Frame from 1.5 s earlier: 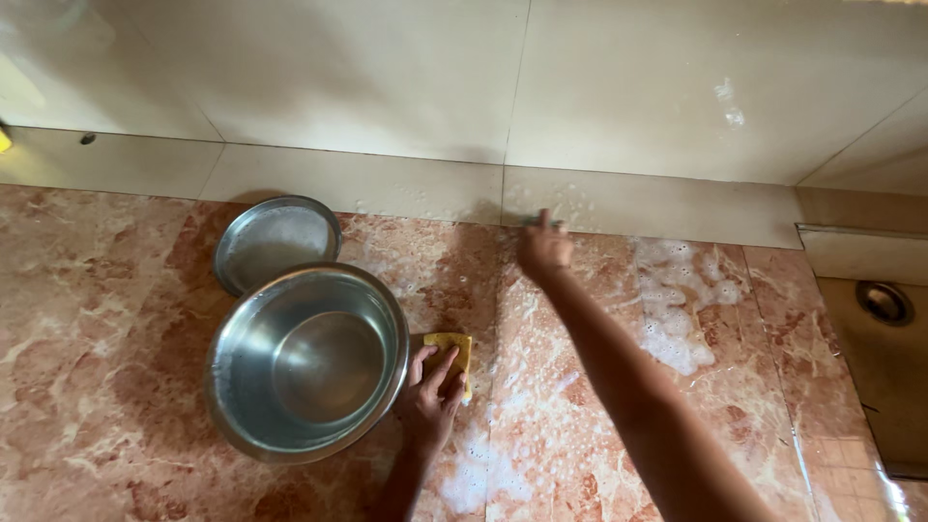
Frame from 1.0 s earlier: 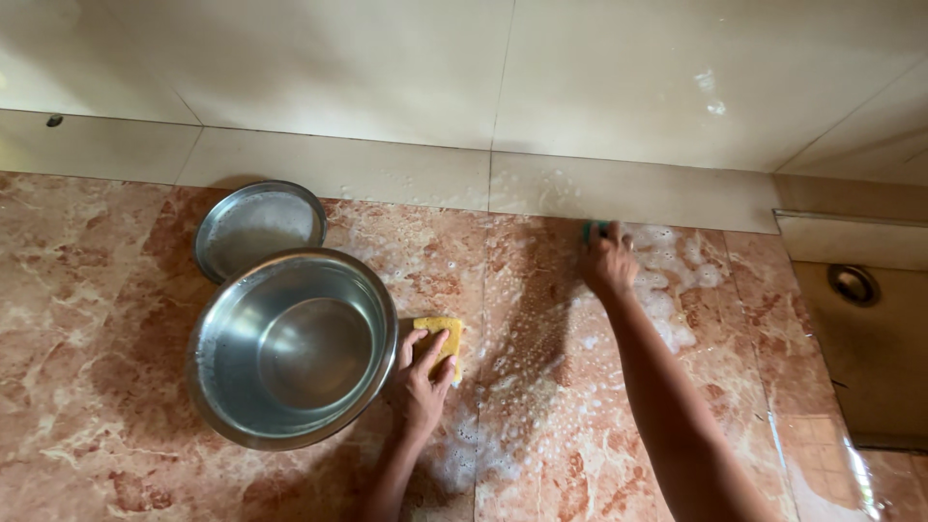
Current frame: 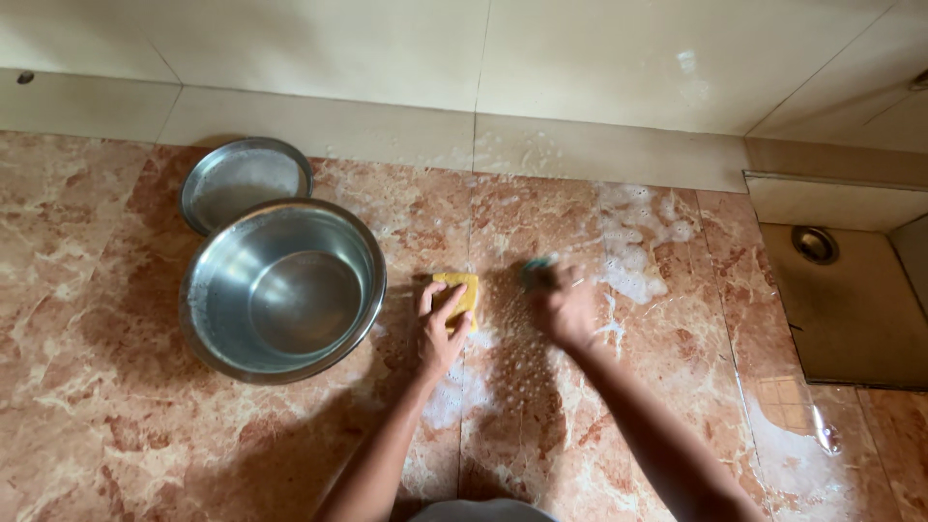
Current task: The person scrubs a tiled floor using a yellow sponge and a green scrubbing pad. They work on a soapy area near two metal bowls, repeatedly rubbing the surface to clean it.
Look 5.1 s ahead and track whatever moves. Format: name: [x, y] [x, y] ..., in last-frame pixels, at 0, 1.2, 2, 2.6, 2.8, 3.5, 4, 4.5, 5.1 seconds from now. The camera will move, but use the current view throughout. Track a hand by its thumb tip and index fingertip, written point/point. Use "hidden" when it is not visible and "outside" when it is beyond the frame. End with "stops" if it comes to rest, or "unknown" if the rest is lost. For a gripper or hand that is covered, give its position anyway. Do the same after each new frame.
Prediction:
yellow sponge: [457, 293] [458, 299] [457, 301] [459, 300] [462, 302] [457, 300] [461, 297] [460, 302] [459, 269]
green scrubbing pad: [539, 270] [566, 293] [564, 278] [510, 321] [565, 283] [520, 318] [576, 289] [579, 281] [584, 282]
left hand: [468, 314]/[459, 287] [467, 318]/[461, 292] [466, 321]/[460, 295] [469, 320]/[463, 292] [469, 320]/[463, 293] [469, 318]/[463, 291] [470, 318]/[464, 292] [473, 316]/[465, 290] [467, 293]/[473, 258]
right hand: [522, 293]/[529, 278] [547, 312]/[548, 291] [555, 296]/[553, 282] [525, 336]/[514, 313] [547, 303]/[540, 278] [529, 336]/[513, 317] [563, 308]/[557, 294] [567, 299]/[563, 302] [576, 300]/[578, 276]

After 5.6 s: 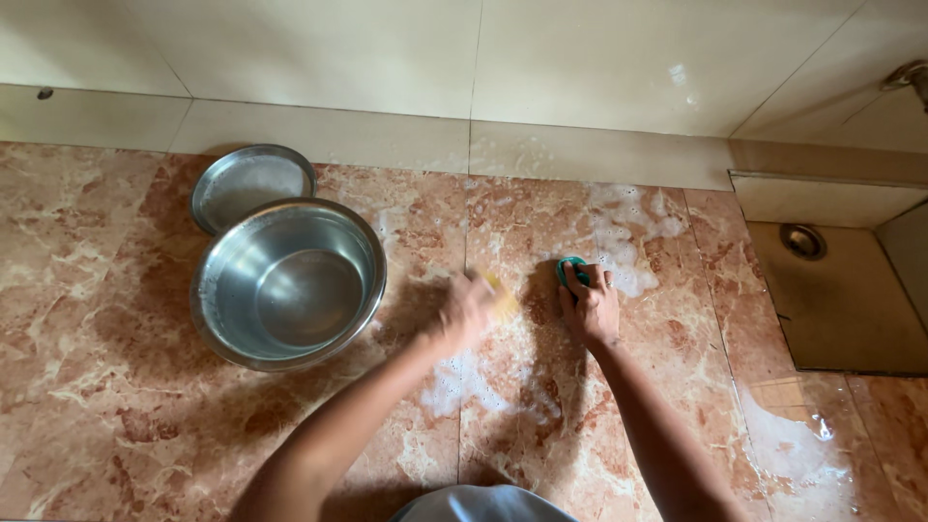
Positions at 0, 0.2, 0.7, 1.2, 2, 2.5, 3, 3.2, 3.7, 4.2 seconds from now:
yellow sponge: [493, 296] [465, 268] [455, 257] [496, 287] [449, 254] [450, 254] [465, 262] [499, 310] [497, 298] [459, 278]
left hand: [497, 304]/[500, 280] [466, 272]/[474, 278] [455, 278]/[468, 244] [487, 292]/[496, 286] [460, 259]/[470, 263] [464, 271]/[469, 235] [462, 270]/[472, 246] [488, 323]/[515, 303] [490, 285]/[486, 278] [454, 282]/[470, 275]

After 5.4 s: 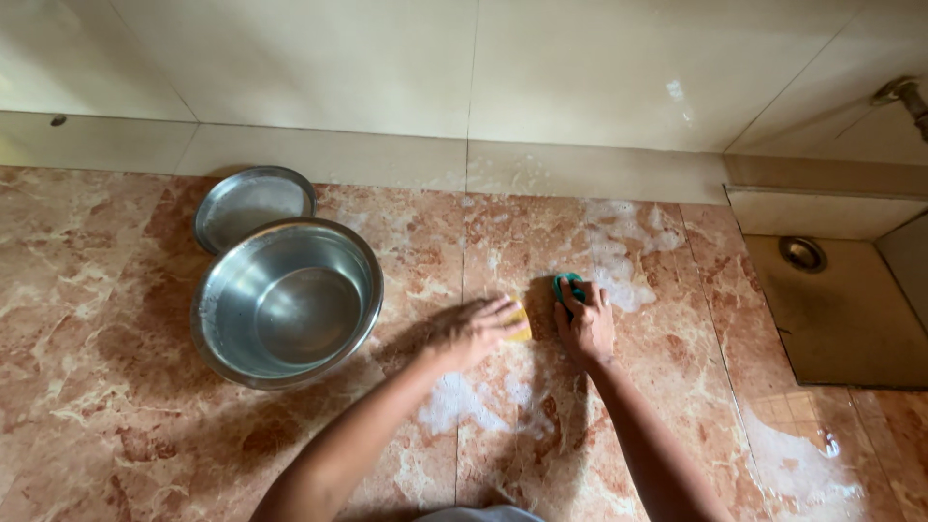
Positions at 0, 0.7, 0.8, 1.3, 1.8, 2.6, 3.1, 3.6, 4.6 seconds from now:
yellow sponge: [510, 320] [434, 265] [486, 301] [501, 313] [504, 314] [496, 305] [497, 308] [499, 305] [454, 275]
left hand: [504, 320]/[512, 309] [434, 265]/[437, 249] [482, 312]/[500, 296] [490, 320]/[511, 313] [495, 316]/[506, 296] [482, 315]/[501, 298] [495, 344]/[509, 307] [488, 324]/[511, 298] [459, 274]/[469, 246]

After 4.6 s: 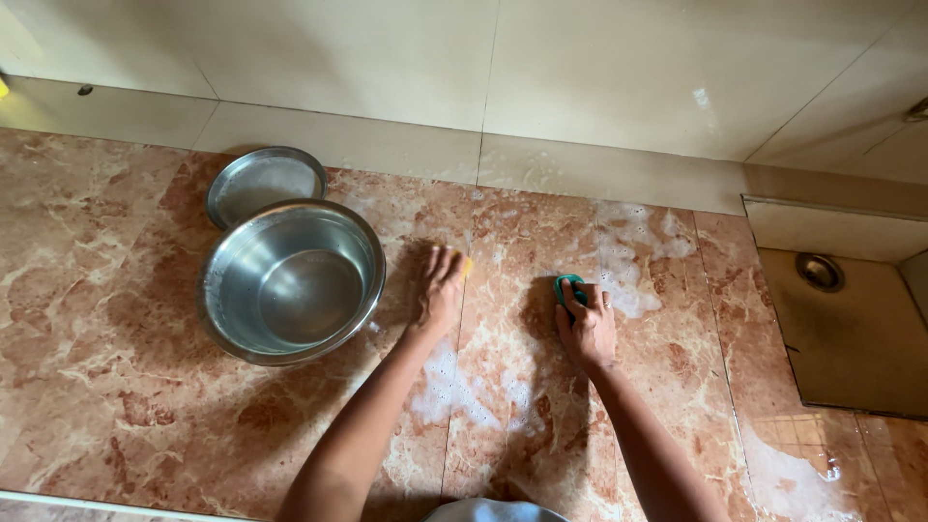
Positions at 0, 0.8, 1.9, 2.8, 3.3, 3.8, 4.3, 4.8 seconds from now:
yellow sponge: [454, 268] [473, 276] [490, 291] [485, 277] [508, 301] [500, 297] [492, 290] [470, 271]
left hand: [459, 268]/[471, 241] [471, 287]/[482, 272] [496, 291]/[492, 289] [492, 277]/[493, 271] [494, 301]/[509, 290] [480, 306]/[503, 292] [472, 296]/[497, 272] [455, 280]/[477, 257]

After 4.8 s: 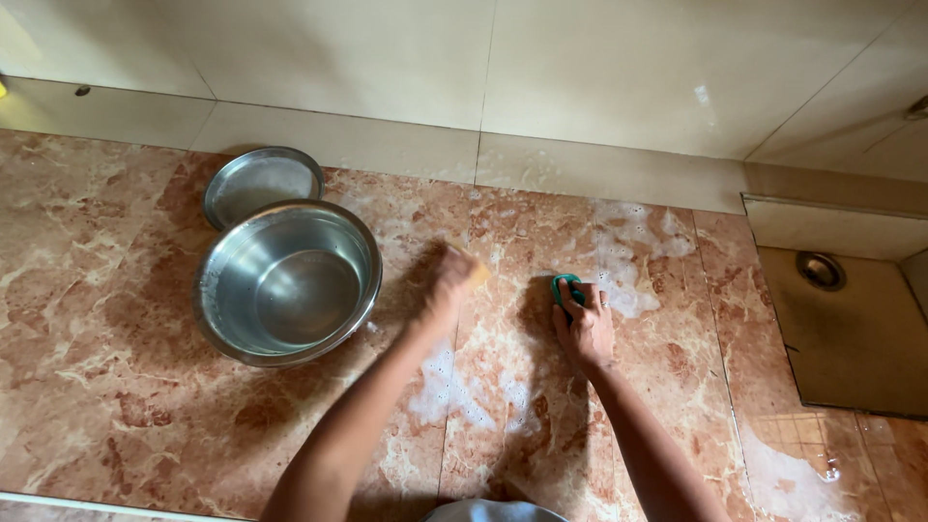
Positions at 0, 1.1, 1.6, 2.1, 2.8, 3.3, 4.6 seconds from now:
yellow sponge: [468, 270] [477, 275] [497, 296] [504, 302] [463, 268] [482, 290] [483, 282]
left hand: [453, 279]/[475, 255] [481, 282]/[491, 261] [501, 304]/[494, 293] [478, 310]/[513, 303] [472, 273]/[473, 249] [480, 301]/[494, 273] [476, 286]/[494, 272]

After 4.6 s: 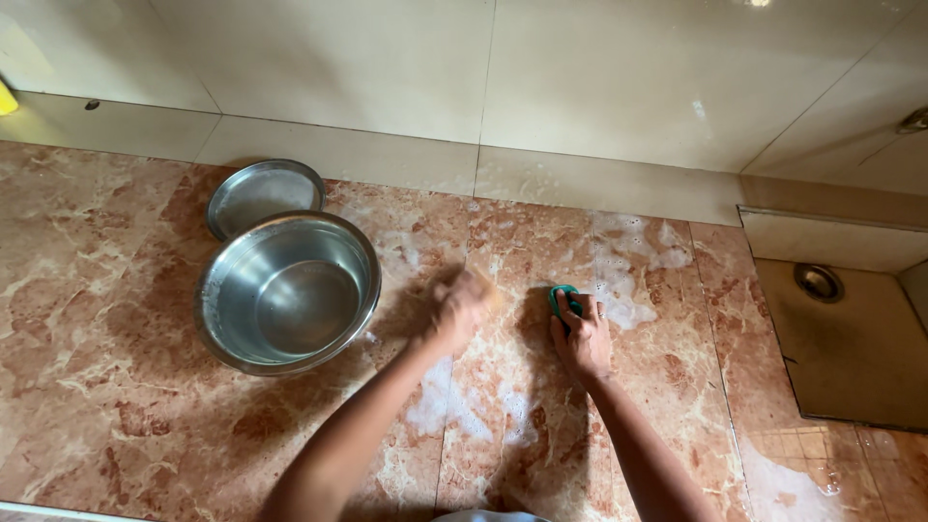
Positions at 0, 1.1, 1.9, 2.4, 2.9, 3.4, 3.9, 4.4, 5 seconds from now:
yellow sponge: [481, 293] [445, 270] [488, 301] [464, 292] [457, 284] [456, 288] [455, 285] [472, 291] [472, 289]
green scrubbing pad: [564, 299] [567, 299] [564, 301] [562, 299] [592, 282] [569, 294] [519, 311] [503, 328] [576, 293]
left hand: [475, 298]/[492, 283] [450, 284]/[465, 260] [470, 318]/[503, 299] [464, 303]/[483, 286] [459, 305]/[471, 278] [461, 306]/[471, 279] [460, 305]/[471, 278] [466, 312]/[483, 287] [470, 313]/[486, 288]
right hand: [555, 317]/[558, 290] [557, 320]/[560, 293] [556, 321]/[559, 295] [549, 321]/[549, 299] [552, 327]/[555, 306] [565, 320]/[562, 300] [534, 337]/[530, 309] [524, 336]/[526, 322] [569, 315]/[566, 305]

